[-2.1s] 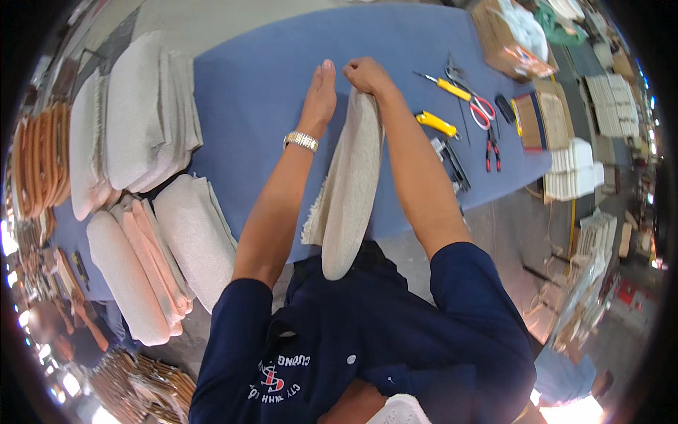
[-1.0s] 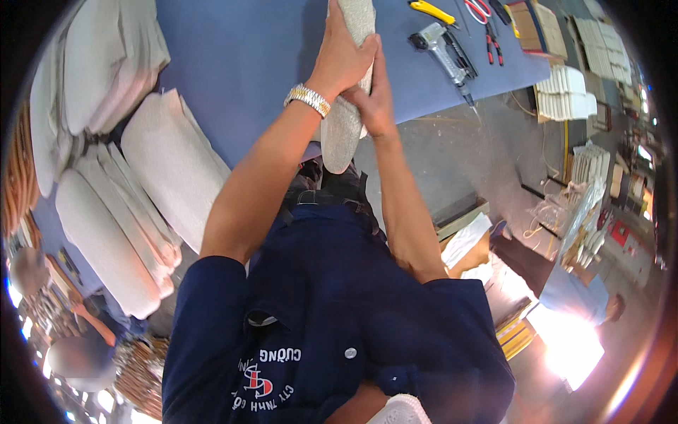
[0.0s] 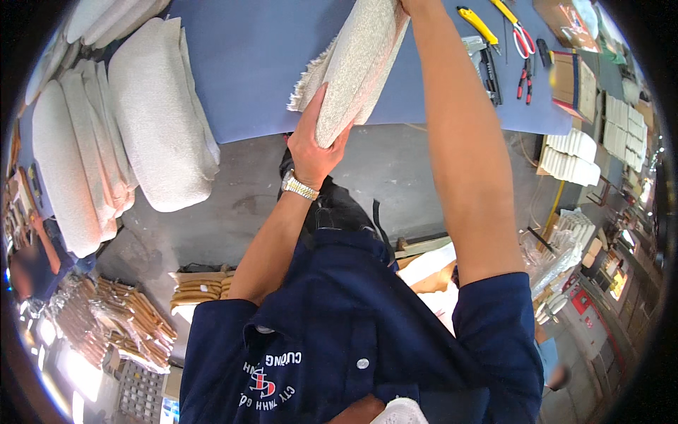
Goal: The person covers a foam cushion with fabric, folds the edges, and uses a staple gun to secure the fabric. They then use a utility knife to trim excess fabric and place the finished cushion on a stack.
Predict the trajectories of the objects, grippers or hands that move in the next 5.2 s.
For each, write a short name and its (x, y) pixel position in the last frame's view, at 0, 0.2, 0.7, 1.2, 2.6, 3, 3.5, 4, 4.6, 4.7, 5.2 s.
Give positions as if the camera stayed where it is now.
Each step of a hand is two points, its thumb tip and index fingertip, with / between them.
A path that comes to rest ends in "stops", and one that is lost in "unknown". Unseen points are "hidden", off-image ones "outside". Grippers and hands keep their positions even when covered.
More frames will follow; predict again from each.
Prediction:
beige fabric-covered foam cushion: (355, 64) (366, 60) (387, 34) outside outside outside outside outside outside outside outside
left hand: (349, 120)/(322, 87) (350, 132)/(327, 100) (332, 119)/(312, 70) outside outside outside outside outside outside outside outside

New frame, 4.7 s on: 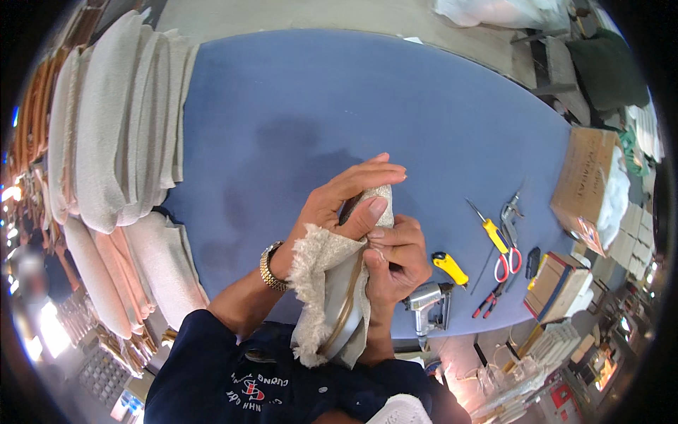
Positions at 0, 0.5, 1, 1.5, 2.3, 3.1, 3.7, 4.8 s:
beige fabric-covered foam cushion: (339, 281) (369, 277) (361, 277) (358, 271) (358, 258) (349, 266) (344, 269) (324, 403)
silver pneumatic staple gun: (429, 306) (429, 306) (459, 304) (443, 286) (441, 260) (438, 252) (412, 232) (406, 312)
left hand: (383, 201)/(397, 178) (414, 238)/(427, 181) (410, 244)/(423, 172) (401, 245)/(419, 168) (393, 228)/(411, 157) (429, 148)/(404, 190) (404, 134)/(390, 179) outside
right hand: (354, 249)/(372, 254) (423, 310)/(448, 293) (443, 314)/(475, 283) (435, 303)/(438, 237) (430, 297)/(415, 208) (418, 289)/(406, 191) (401, 271)/(385, 176) (428, 323)/(449, 310)

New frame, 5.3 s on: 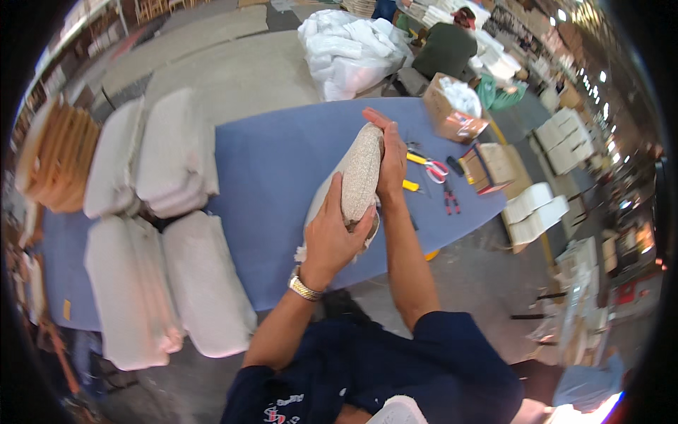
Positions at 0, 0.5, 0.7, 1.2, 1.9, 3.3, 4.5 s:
beige fabric-covered foam cushion: (347, 191) (345, 178) (324, 171) (283, 214) (267, 264) (311, 192) (341, 172)
left hand: (369, 210)/(336, 173) (360, 200)/(328, 156) (330, 157)/(312, 134) (258, 216)/(237, 187) (194, 300)/(185, 303) (317, 190)/(259, 168) (317, 196)/(311, 192)
right hand: (385, 127)/(366, 115) (374, 106)/(350, 117) (345, 102)/(326, 113) (307, 170)/(299, 187) (299, 207)/(285, 219) (304, 141)/(285, 127) (353, 170)/(362, 133)

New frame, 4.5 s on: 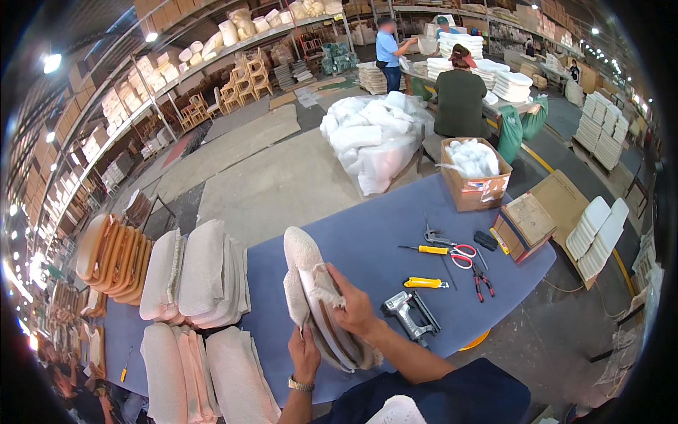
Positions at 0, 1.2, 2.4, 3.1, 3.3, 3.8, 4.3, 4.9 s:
beige fabric-covered foam cushion: (323, 302) (351, 319) (346, 278) (343, 279) (341, 279) (345, 283) (336, 278) (332, 280)
left hand: (306, 324)/(307, 318) (337, 264)/(330, 256) (337, 228)/(350, 242) (340, 237)/(354, 246) (344, 251)/(347, 247) (340, 261)/(340, 257) (328, 267)/(328, 261) (332, 268)/(329, 260)
right hand: (329, 301)/(329, 266) (356, 269)/(357, 264) (344, 267)/(350, 261) (349, 257)/(355, 257) (345, 255)/(351, 259) (341, 272)/(345, 265) (362, 250)/(353, 255) (412, 336)/(418, 306)

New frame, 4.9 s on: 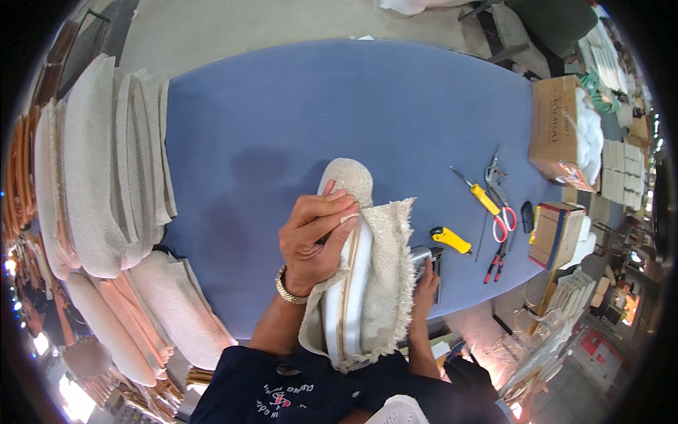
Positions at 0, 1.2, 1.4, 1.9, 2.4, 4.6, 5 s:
beige fabric-covered foam cushion: (355, 270) (343, 260) (331, 262) (332, 270) (329, 267) (402, 413) (383, 406)
silver pneumatic staple gun: (426, 270) (406, 216) (397, 217) (370, 229) (369, 200) (400, 299) (400, 299)
left hand: (355, 220)/(356, 208) (351, 207)/(351, 199) (328, 156)/(342, 160) (352, 124)/(361, 170) (342, 112)/(360, 164) (426, 398)/(405, 422) (395, 410)/outside
right hand: (405, 287)/(430, 258) (405, 253)/(381, 176) (396, 254)/(370, 173) (375, 271)/(351, 183) (369, 234)/(346, 160) (546, 383)/(516, 372) (498, 340)/(416, 338)

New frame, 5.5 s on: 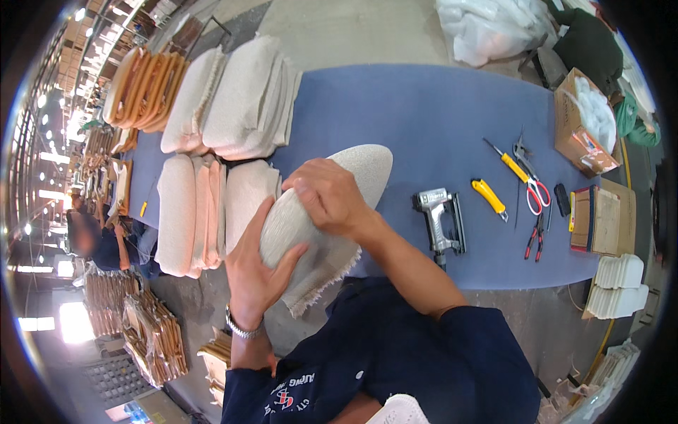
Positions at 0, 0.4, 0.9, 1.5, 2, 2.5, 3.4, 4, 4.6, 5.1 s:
beige fabric-covered foam cushion: (323, 223) (333, 255) (351, 214) (367, 197) (307, 185) (270, 220) (263, 229) (256, 240) (277, 218) (369, 189)
left hand: (303, 247)/(268, 199) (322, 327)/(293, 290) (336, 292)/(311, 264) (376, 180)/(364, 151) (276, 185)/(223, 151) (209, 189)/(231, 167) (186, 237)/(209, 234) (203, 279)/(211, 255) (275, 258)/(242, 249) (364, 251)/(345, 232)
right hand: (297, 186)/(293, 187) (401, 158)/(389, 175) (419, 126)/(411, 135) (435, 151)/(427, 147) (351, 166)/(340, 158) (300, 218)/(298, 210) (255, 266)/(247, 224) (290, 225)/(294, 213) (304, 274)/(297, 273) (368, 241)/(364, 234)

